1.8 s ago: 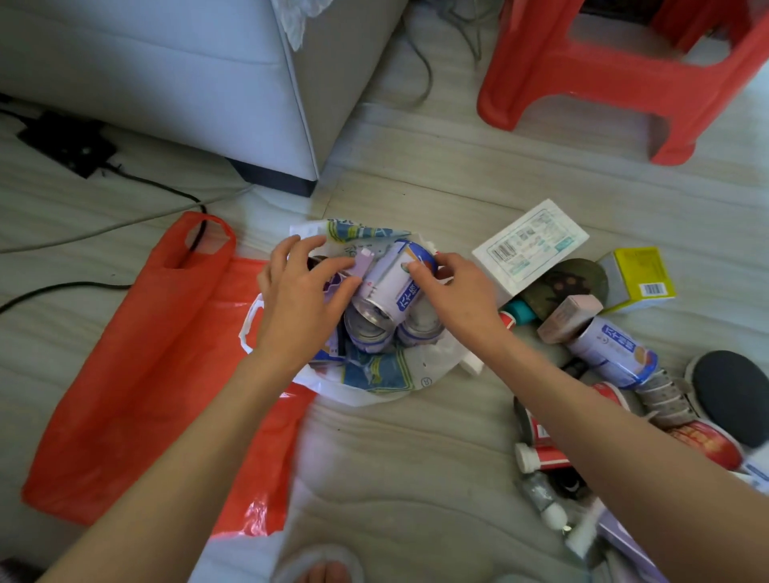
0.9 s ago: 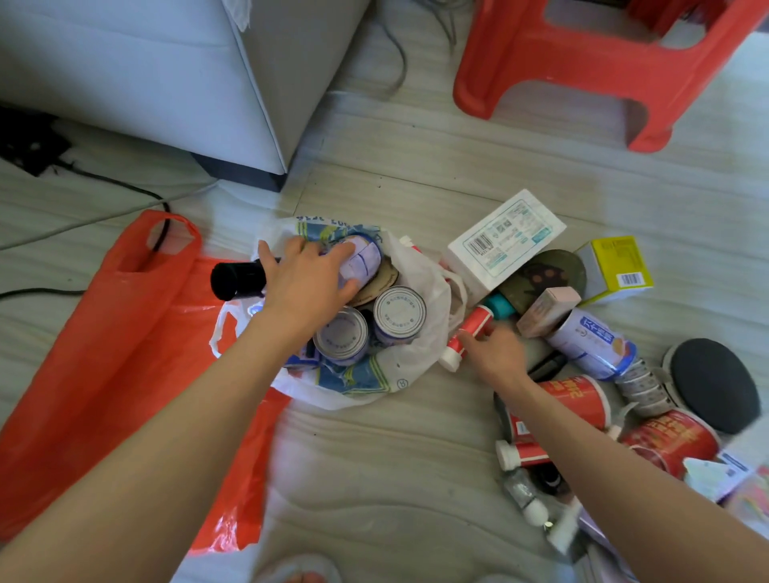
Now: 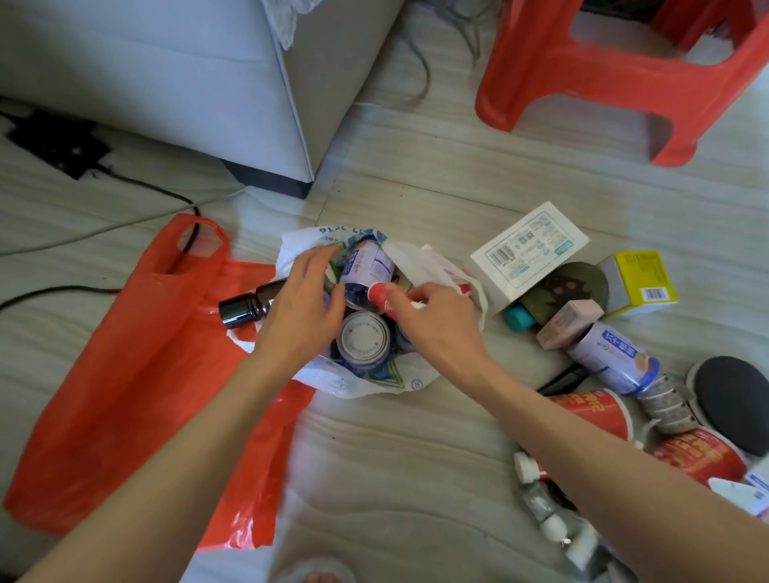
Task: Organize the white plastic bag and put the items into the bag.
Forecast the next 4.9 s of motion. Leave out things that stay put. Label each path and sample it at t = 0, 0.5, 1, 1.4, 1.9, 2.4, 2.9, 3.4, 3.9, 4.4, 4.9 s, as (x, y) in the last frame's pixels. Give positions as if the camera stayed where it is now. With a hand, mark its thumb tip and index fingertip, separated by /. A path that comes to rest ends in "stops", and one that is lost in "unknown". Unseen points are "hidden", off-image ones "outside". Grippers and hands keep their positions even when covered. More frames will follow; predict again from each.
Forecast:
white plastic bag: (361, 319) (361, 319) (361, 319) (361, 319) (361, 319) (361, 319) (361, 319) (339, 312) (335, 313) (326, 282) (350, 233)
red tube with white cap: (390, 297) (391, 320) (396, 321) (394, 320) (393, 307) (394, 312) (374, 282) (361, 280) (376, 308) (376, 308) hidden
red tube with white cap: (457, 286) (457, 286) (457, 286) (457, 286) (456, 277) (467, 292) (353, 301) (342, 299) (349, 293) (349, 293) hidden
left hand: (340, 284)/(337, 243) (388, 346)/(389, 310) (412, 361)/(399, 311) (404, 366)/(398, 314) (389, 352)/(388, 307) (385, 352)/(385, 328) (218, 332)/(204, 333) (208, 288)/(201, 303) (183, 253)/(197, 266) (58, 173)/(88, 191) (11, 87)/outside
right hand: (388, 279)/(401, 309) (395, 329)/(392, 325) (486, 306)/(469, 313) (483, 289)/(479, 278) (460, 295)/(466, 292) (476, 317)/(497, 300) (374, 321)/(372, 299) (367, 308)/(368, 280) (442, 298)/(449, 304) (486, 201)/(483, 209) (621, 25)/(636, 31)

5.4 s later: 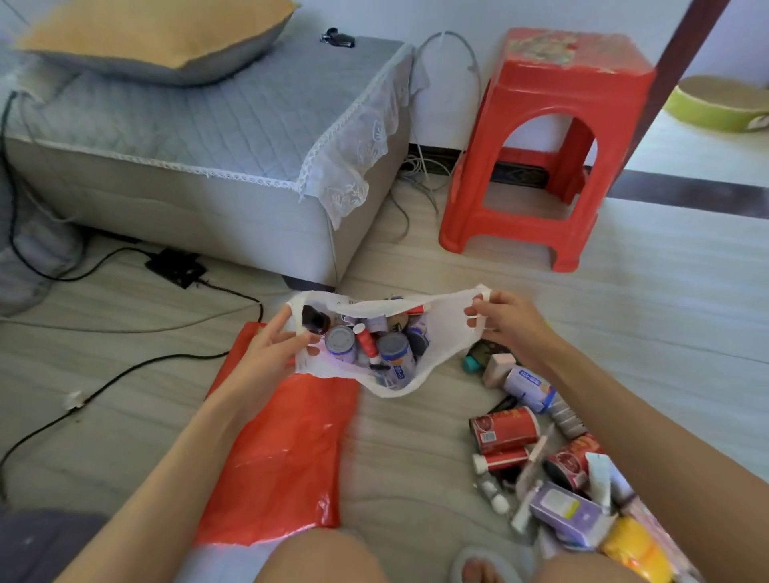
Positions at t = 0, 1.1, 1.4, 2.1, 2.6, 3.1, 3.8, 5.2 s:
white plastic bag: (384, 340) (378, 349) (378, 349) (378, 349) (378, 349) (378, 349) (378, 349) (388, 356)
red porridge can: (503, 429) (503, 429) (508, 425) (464, 427) (381, 382) (386, 377) (373, 391) (360, 391)
flat peach package: (531, 466) (531, 466) (523, 477) (512, 445) (456, 392) (431, 374) (425, 380) (425, 380)
left hand: (311, 336)/(307, 306) (491, 453)/(501, 427) (486, 455)/(503, 417) (468, 441)/(461, 410) (384, 400)/(367, 368) (376, 417)/(379, 383) (349, 430)/(373, 399) (334, 407)/(340, 418)
right hand: (471, 302)/(470, 304) (551, 459)/(546, 446) (546, 489)/(534, 466) (522, 425)/(518, 421) (470, 375)/(465, 382) (446, 361)/(445, 361) (451, 445)/(458, 399) (451, 424)/(455, 435)

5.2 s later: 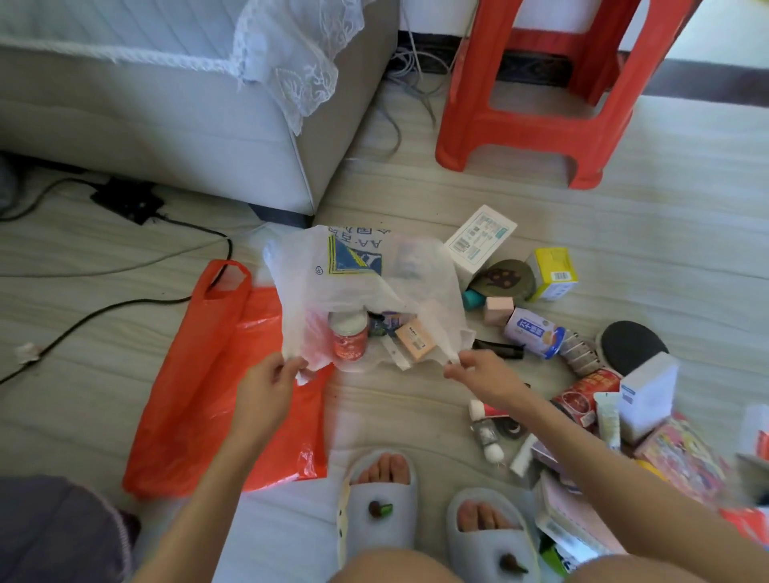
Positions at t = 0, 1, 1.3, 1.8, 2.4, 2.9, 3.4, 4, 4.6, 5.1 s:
white plastic bag: (367, 295) (358, 304) (352, 318) (364, 322) (377, 321) (379, 324) (364, 321) (363, 322) (355, 314) (353, 316)
left hand: (303, 357)/(310, 369) (238, 326)/(242, 303) (229, 334)/(184, 314) (297, 351)/(312, 278) (321, 245)/(329, 249) (320, 250)/(325, 252) (320, 247)/(309, 238) (268, 279)/(279, 277) (269, 300)/(272, 290) (247, 307)/(247, 305)
right hand: (445, 370)/(450, 382) (498, 254)/(489, 234) (503, 287)/(518, 258) (468, 281)/(461, 245) (470, 253)/(456, 252) (473, 232)/(484, 229) (431, 269)/(436, 273) (433, 258)/(427, 262) (455, 257)/(453, 260) (425, 276)/(434, 283)

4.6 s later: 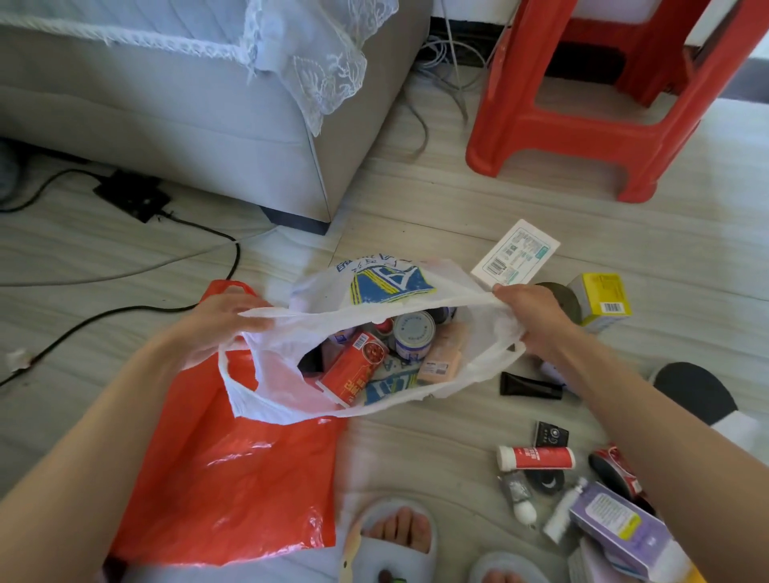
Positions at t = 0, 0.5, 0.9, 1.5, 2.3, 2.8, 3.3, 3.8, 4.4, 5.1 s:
red tube with white cap: (536, 458) (536, 458) (536, 458) (536, 458) (536, 458) (536, 458) (543, 457) (502, 453) (493, 457) (475, 452)
small clear bottle with round white cap: (519, 498) (519, 498) (519, 498) (519, 498) (519, 498) (519, 498) (519, 498) (497, 489) (484, 485) (469, 483)
small white tube: (564, 511) (564, 511) (564, 511) (564, 511) (564, 511) (564, 511) (564, 511) (551, 511) (543, 492) (546, 449)
purple carton with yellow label: (621, 525) (621, 525) (621, 525) (621, 525) (621, 525) (621, 525) (602, 523) (637, 535) (654, 542) hidden
left hand: (275, 329)/(280, 315) (251, 334)/(250, 332) (304, 310)/(295, 276) (379, 323)/(367, 298) (342, 258)/(344, 260) (495, 452)/(515, 435) (493, 518)/(522, 482) (479, 516)/(489, 475) (484, 498)/(482, 442) (490, 498)/(468, 427)
right hand: (494, 286)/(489, 287) (459, 310)/(468, 318) (472, 273)/(477, 300) (487, 287)/(489, 289) (484, 262)/(482, 269) (595, 430)/(599, 409) (583, 549)/(582, 489) (578, 517)/(582, 498) (574, 506)/(593, 509) (558, 474)/(571, 482)

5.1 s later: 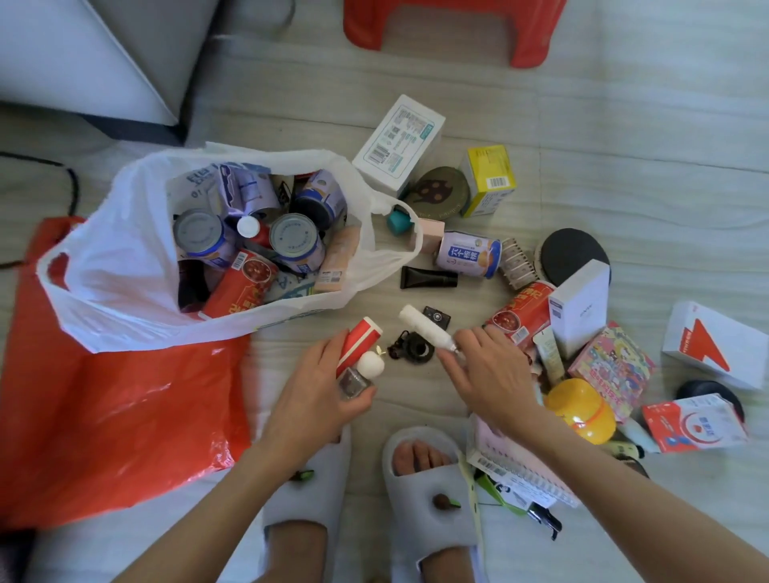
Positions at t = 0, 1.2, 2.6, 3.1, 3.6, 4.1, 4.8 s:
red tube with white cap: (356, 345) (245, 274) (269, 304) stops
small clear bottle with round white cap: (359, 375) (261, 282) (289, 326) stops
black round trinket with tag: (416, 345) (416, 345) (434, 323) (406, 345) (308, 316) (270, 287) (299, 287)
red porridge can: (521, 315) (521, 315) (522, 307) (523, 314) (379, 329) (318, 277) (357, 249)
left hand: (376, 384)/(353, 324) (272, 281)/(236, 266) (419, 373)/(453, 316) (406, 358)/(417, 336) (300, 305)/(289, 298) (278, 272)/(277, 253) (371, 309)/(374, 279)
right hand: (440, 349)/(456, 353) (304, 228)/(285, 227) (501, 369)/(502, 325) (505, 334)/(485, 303) (355, 301)/(366, 303) (327, 252)/(310, 271) (417, 282)/(408, 281)

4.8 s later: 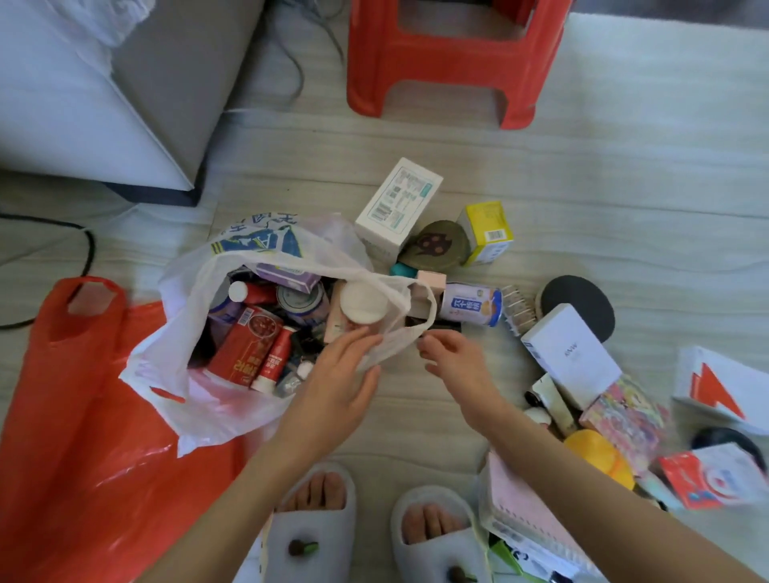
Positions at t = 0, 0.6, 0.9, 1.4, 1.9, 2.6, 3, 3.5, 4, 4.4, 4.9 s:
small pink box: (430, 286) (424, 286) (440, 277) (354, 337) (275, 348) stops
lavender and blue drink can: (471, 304) (467, 302) (464, 308) (487, 336) (322, 347) (307, 340) (309, 347) (311, 352) (317, 357) stops
left hand: (379, 367)/(381, 335) (429, 296)/(438, 280) (443, 284)/(433, 280) (344, 346)/(340, 324) (267, 359)/(253, 355) (270, 455)/(273, 419) (261, 437)/(267, 437) (257, 427)/(267, 427) (258, 431)/(267, 431) (258, 431)/(267, 432) (261, 424)/(269, 427)
right hand: (423, 336)/(414, 335) (472, 314)/(474, 275) (476, 336)/(480, 307) (476, 330)/(480, 345) (313, 339)/(311, 348) (292, 350)/(293, 350) (293, 366)/(302, 362) (325, 395)/(329, 358) (358, 418)/(339, 360) (306, 402)/(315, 345) (301, 363)/(309, 341)

